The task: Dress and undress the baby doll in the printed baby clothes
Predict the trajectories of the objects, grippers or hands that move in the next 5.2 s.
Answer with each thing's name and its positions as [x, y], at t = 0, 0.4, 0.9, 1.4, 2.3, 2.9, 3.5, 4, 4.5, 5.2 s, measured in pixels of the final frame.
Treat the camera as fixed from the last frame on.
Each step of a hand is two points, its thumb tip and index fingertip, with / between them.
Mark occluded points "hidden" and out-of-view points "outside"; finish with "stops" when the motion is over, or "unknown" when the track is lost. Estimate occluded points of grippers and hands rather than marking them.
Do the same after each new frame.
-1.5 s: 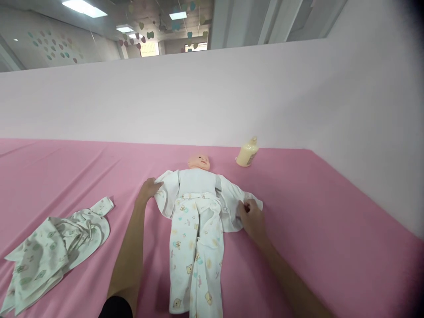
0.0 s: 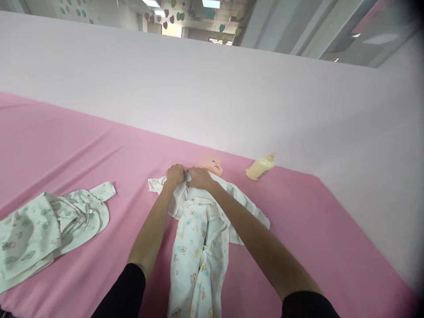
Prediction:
baby doll: [204, 193] [204, 194] [207, 192] [203, 193] [203, 193] [207, 192] [206, 190] [206, 185] stops
white printed baby shirt: [185, 194] [183, 196] [182, 195] [180, 196] [179, 197] [179, 196] [177, 194] [174, 194] [170, 189] [232, 208]
left hand: [182, 170]/[183, 173] [179, 170]/[179, 172] [174, 173]/[175, 176] [176, 172]/[178, 175] [174, 176]/[173, 175] [168, 178]/[169, 176] [171, 179]/[173, 178] [183, 182]/[180, 180] [170, 177]/[165, 175] [165, 169]/[163, 173]
right hand: [188, 184]/[188, 175] [188, 183]/[186, 171] [191, 179]/[189, 171] [182, 181]/[179, 172] [180, 181]/[178, 173] [189, 175]/[186, 170] [187, 173]/[184, 163] [182, 173]/[180, 163] [189, 183]/[189, 170] [266, 211]/[264, 211]

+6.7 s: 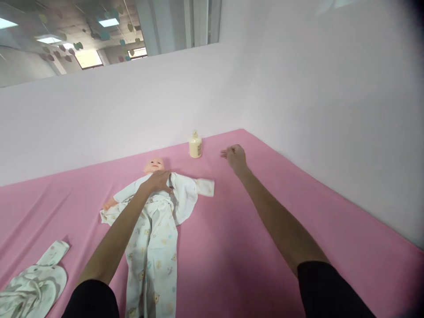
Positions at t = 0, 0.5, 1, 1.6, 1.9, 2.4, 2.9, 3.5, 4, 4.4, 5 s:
left hand: [172, 192]/[174, 174] [171, 187]/[179, 174] [171, 185]/[178, 171] [170, 184]/[174, 178] [168, 184]/[171, 179] [177, 188]/[180, 181] [182, 185]/[184, 178] [182, 185]/[185, 182] [184, 185]/[187, 179] [180, 182]/[181, 179] [184, 184]/[187, 177]
right hand: [226, 150]/[226, 151] [190, 178]/[201, 182] [198, 176]/[203, 176] [202, 167]/[209, 164] [202, 167]/[208, 165] [206, 187]/[216, 191] [218, 170]/[223, 172] [201, 178]/[208, 183] unknown

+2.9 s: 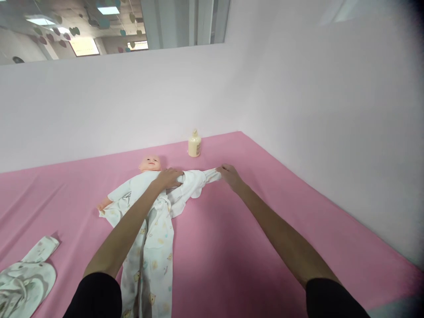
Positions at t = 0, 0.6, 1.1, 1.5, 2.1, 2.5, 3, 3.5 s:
white printed baby shirt: [186, 188] [184, 192] [184, 193] [184, 193] [184, 193] [184, 192] [184, 195] [183, 197]
right hand: [218, 170]/[222, 172] [200, 177]/[206, 182] unknown

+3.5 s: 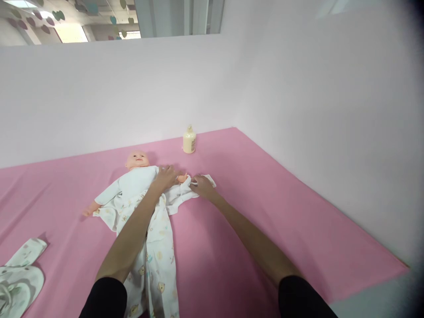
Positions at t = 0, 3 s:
left hand: [180, 182]/[181, 175] [130, 191]/[136, 188]
right hand: [192, 185]/[193, 185] [155, 188]/[151, 195]

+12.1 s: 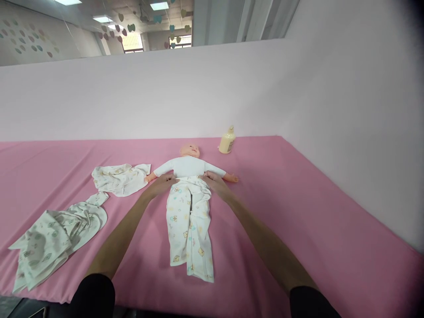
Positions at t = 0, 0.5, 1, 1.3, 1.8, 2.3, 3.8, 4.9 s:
printed baby pants: [189, 223] [189, 227] [189, 235] [190, 238] [191, 238] [192, 240] [193, 254] [193, 273]
left hand: [179, 180]/[172, 186] [175, 201]/[171, 201] [181, 226]/[175, 203] [180, 227]/[174, 209] [180, 265]/[173, 210] [180, 257]/[175, 215] [177, 261]/[176, 239] [174, 271]/[176, 272]
right hand: [199, 176]/[209, 181] [202, 180]/[209, 186] [203, 199]/[213, 205] [206, 212]/[210, 211] [205, 215]/[208, 211] [206, 221]/[210, 221] [204, 267]/[204, 226] [198, 272]/[204, 264]

